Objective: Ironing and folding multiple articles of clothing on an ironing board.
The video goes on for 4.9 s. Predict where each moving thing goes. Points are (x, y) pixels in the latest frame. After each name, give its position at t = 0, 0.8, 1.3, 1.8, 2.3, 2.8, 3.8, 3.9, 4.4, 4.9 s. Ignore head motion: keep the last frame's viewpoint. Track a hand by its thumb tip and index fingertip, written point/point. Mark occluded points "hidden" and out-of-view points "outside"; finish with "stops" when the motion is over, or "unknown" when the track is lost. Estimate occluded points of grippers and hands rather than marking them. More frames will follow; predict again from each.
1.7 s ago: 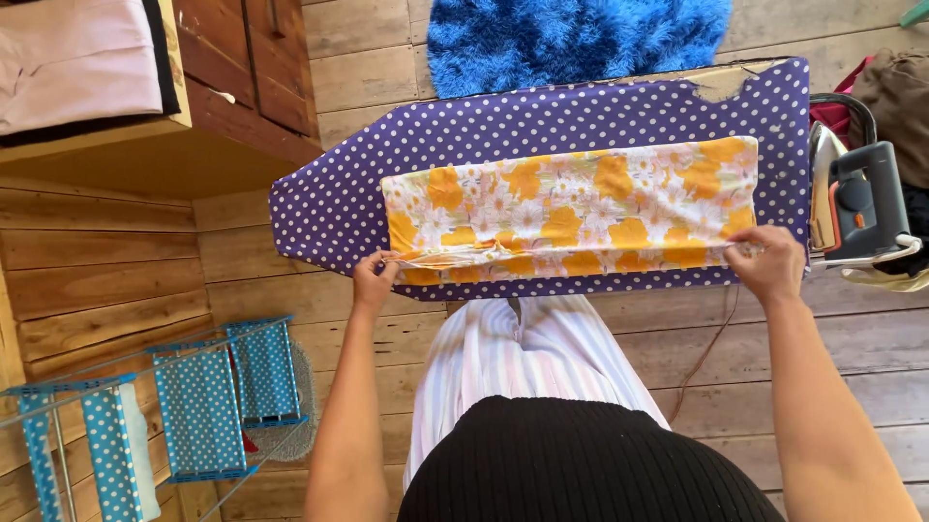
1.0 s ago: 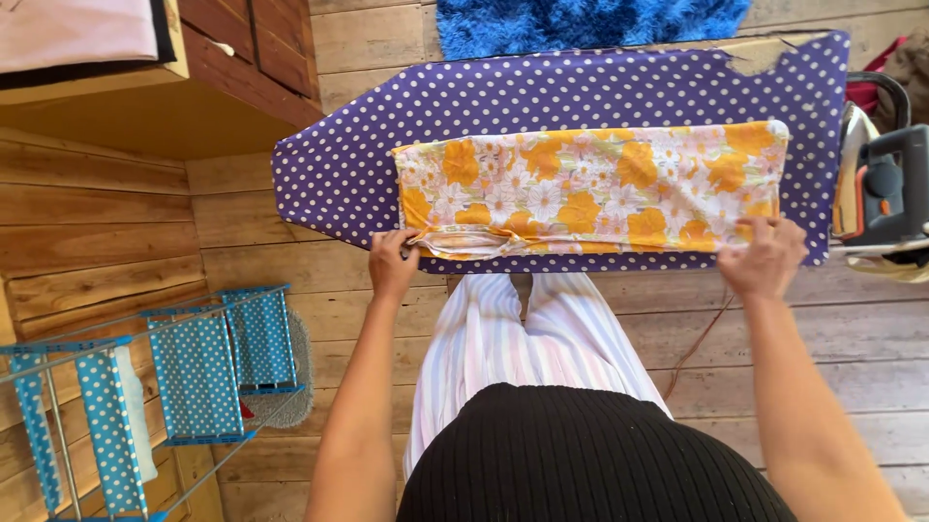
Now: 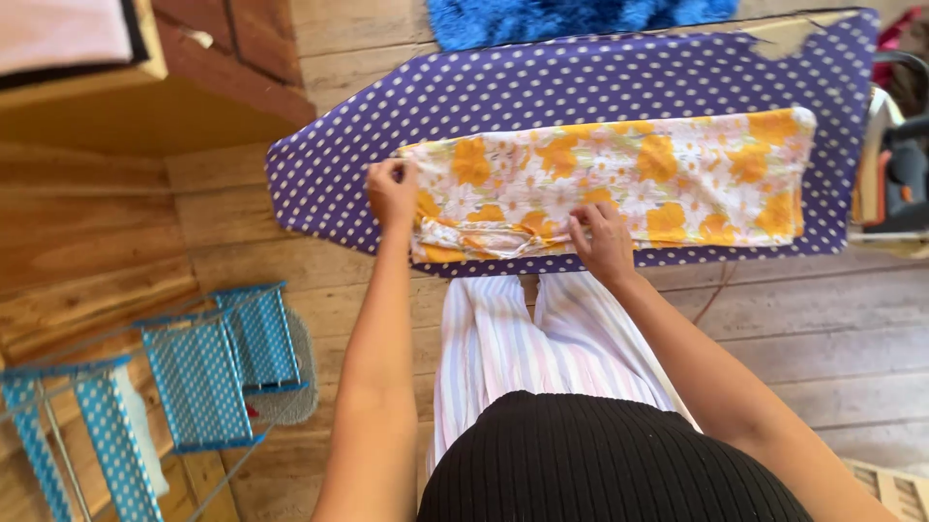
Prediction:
orange floral garment: (607, 186) (600, 177) (609, 184) (624, 184) (619, 189) (630, 183) (596, 179) (608, 180) (607, 185) (593, 180)
grey clothes iron: (897, 174) (897, 174) (897, 174) (897, 174) (897, 174) (897, 174) (897, 174) (897, 174) (897, 174) (880, 157)
left hand: (412, 162)/(402, 168) (486, 191)/(479, 177) (751, 245)/(778, 202) (802, 206)/(807, 186) (807, 231)/(817, 208) (604, 164)/(588, 139) (456, 232)/(446, 229) (449, 231)/(440, 224) (430, 231)/(426, 212) (496, 270)/(499, 241)
right hand: (572, 218)/(575, 215) (784, 219)/(809, 226) (794, 226)/(812, 222) (854, 146)/(778, 144) (797, 140)/(791, 145) (751, 169)/(794, 128) (509, 233)/(517, 225) (514, 230)/(523, 227) (620, 197)/(606, 178) (908, 136)/(900, 158)

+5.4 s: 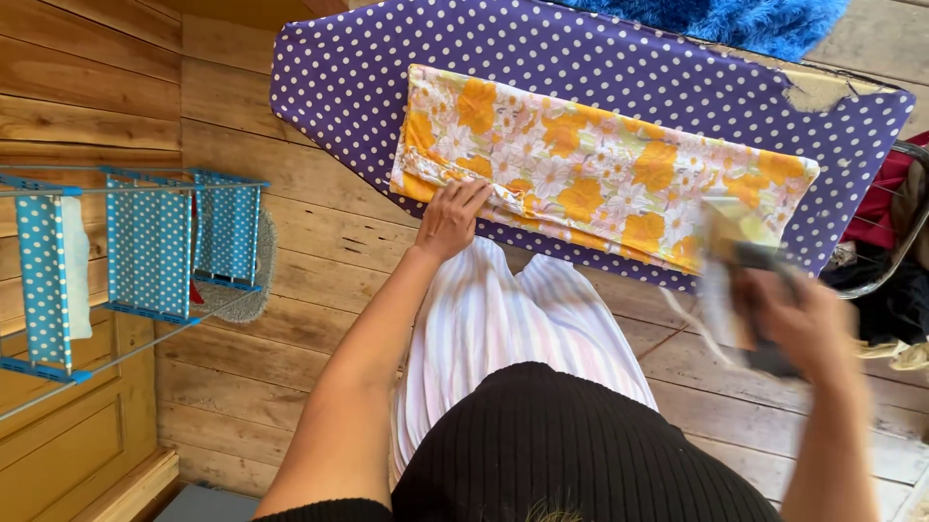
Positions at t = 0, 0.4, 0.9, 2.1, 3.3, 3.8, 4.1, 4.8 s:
orange floral garment: (602, 174) (609, 162) (605, 144) (591, 136) (607, 174) (609, 172) (605, 168) (520, 156)
grey clothes iron: (748, 290) (557, 222) (521, 189) (497, 172) (921, 285) (921, 259) stops
left hand: (472, 213)/(489, 186) (444, 191)/(465, 171) (418, 143)/(416, 136) (409, 142)/(400, 141) (562, 227)/(573, 213) (594, 230)/(600, 213) (560, 218)/(563, 201) (459, 134)/(467, 140)
right hand: (745, 282)/(752, 270) (523, 222)/(548, 214) (487, 201)/(510, 187) (463, 195)/(492, 177) outside (825, 209)/(852, 209) (766, 202)/(781, 207) (562, 206)/(576, 182)

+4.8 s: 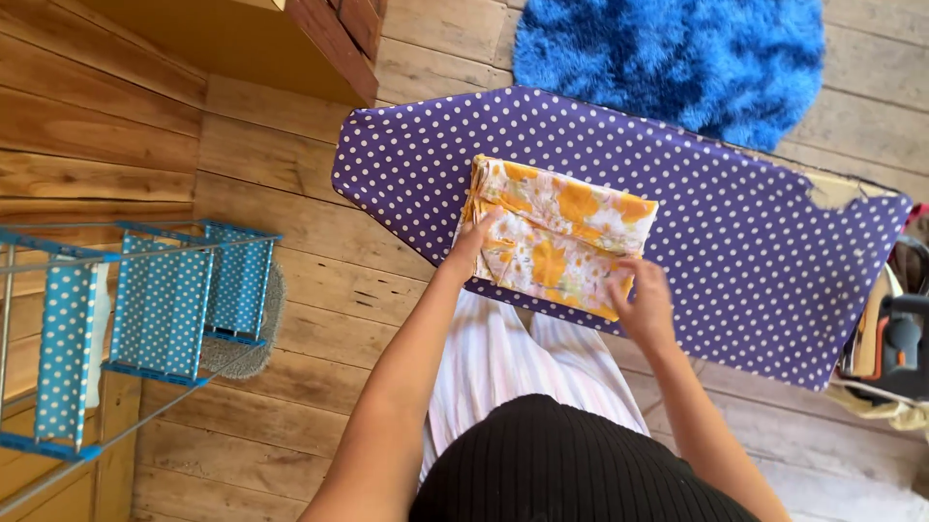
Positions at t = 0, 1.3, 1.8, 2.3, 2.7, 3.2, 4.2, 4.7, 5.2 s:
orange floral garment: (556, 236) (549, 192) (560, 221) (509, 157) outside outside outside outside outside
left hand: (497, 213)/(499, 215) (415, 230)/(466, 210) (508, 273)/(540, 251) (424, 176)/(437, 143) (136, 5)/outside outside/(194, 6) (162, 42)/(177, 51) (157, 19)/(160, 28) (162, 17)/(166, 24)
right hand: (602, 285)/(614, 264) (647, 269)/(645, 253) (604, 247)/(598, 236) (542, 136)/(543, 98) outside (339, 28)/(373, 24) (319, 14)/(336, 11) outside (315, 24)/(353, 11)

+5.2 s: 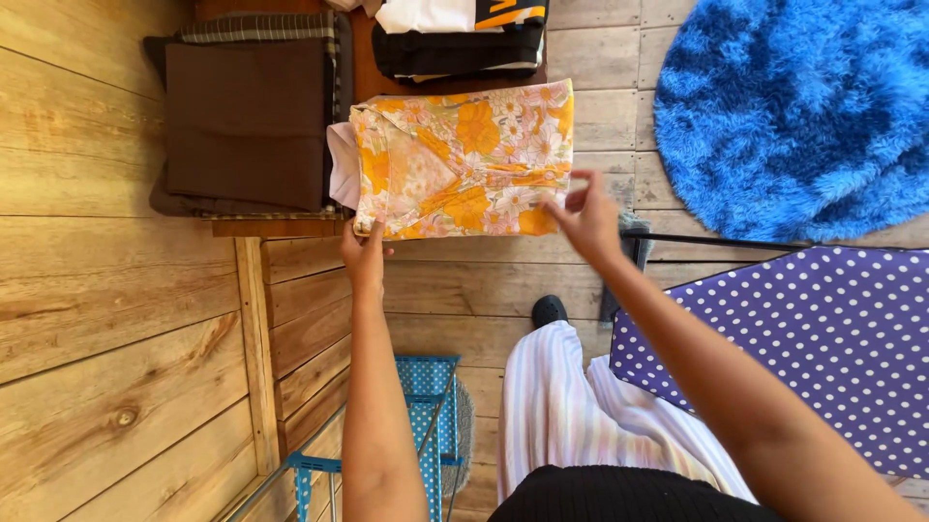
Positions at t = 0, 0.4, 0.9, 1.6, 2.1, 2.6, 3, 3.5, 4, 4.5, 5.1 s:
orange floral garment: (464, 161) outside stops
left hand: (377, 218)/(372, 216) (363, 223)/(339, 224) (698, 253)/(696, 207) outside outside outside outside outside outside outside outside
right hand: (541, 200)/(576, 176) (577, 222)/(595, 205) (812, 399)/(850, 376) outside outside outside outside outside outside outside outside

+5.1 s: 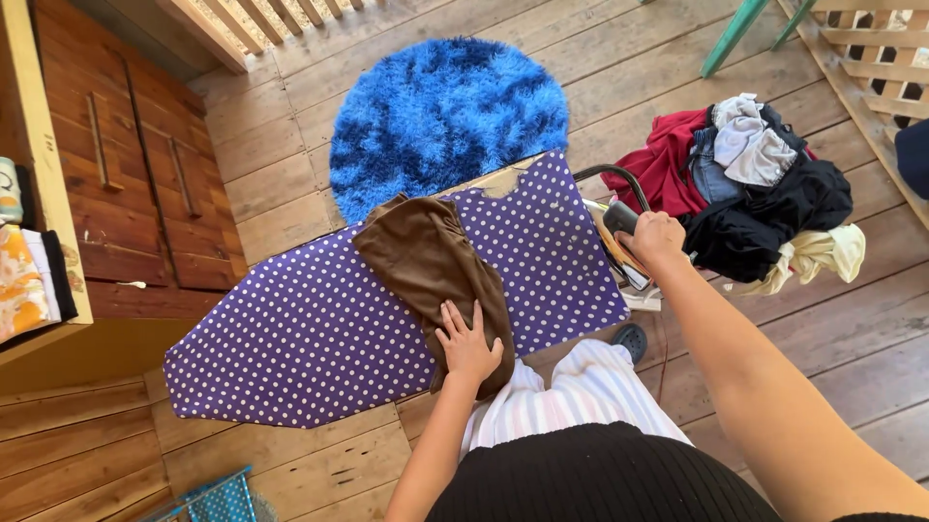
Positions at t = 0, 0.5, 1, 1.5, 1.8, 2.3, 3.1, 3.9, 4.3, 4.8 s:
brown garment: (433, 283) (435, 277) (436, 278) (432, 270) (431, 267) (437, 263) stops
right hand: (612, 238)/(648, 221) (618, 245)/(641, 216) (613, 230)/(646, 219) (614, 243)/(648, 214) (611, 229)/(651, 213) (615, 231)/(646, 212) (612, 231)/(644, 207) (612, 237)/(640, 186) (610, 230)/(641, 176) (610, 237)/(638, 171)

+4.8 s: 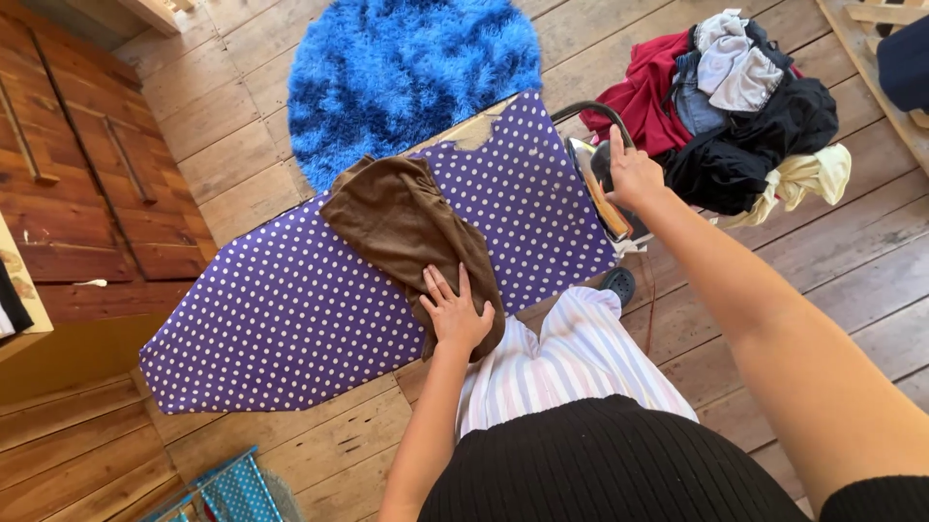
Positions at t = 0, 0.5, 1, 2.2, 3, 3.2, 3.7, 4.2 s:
grey clothes iron: (610, 188) (608, 186) (605, 186) (679, 172) stops
brown garment: (414, 244) (413, 243) (414, 245) (744, 97) (760, 76) stops
black printed T-shirt: (755, 148) (755, 148) (755, 148) (775, 174) (810, 200) (655, 170) (478, 248) (427, 314)
left hand: (487, 301)/(457, 262) (488, 300)/(457, 260) (476, 296)/(437, 265) (674, 157)/(668, 105) (649, 254)/(641, 265) (518, 284)/(502, 251) (493, 323)/(478, 300) (326, 360)/(320, 327)
right hand: (598, 198)/(624, 123) (602, 190)/(622, 130) (593, 188)/(616, 135) (735, 202)/(770, 191) (754, 260)/(709, 249) (750, 230)/(696, 206) (501, 288)/(521, 248) (541, 221)/(533, 196)

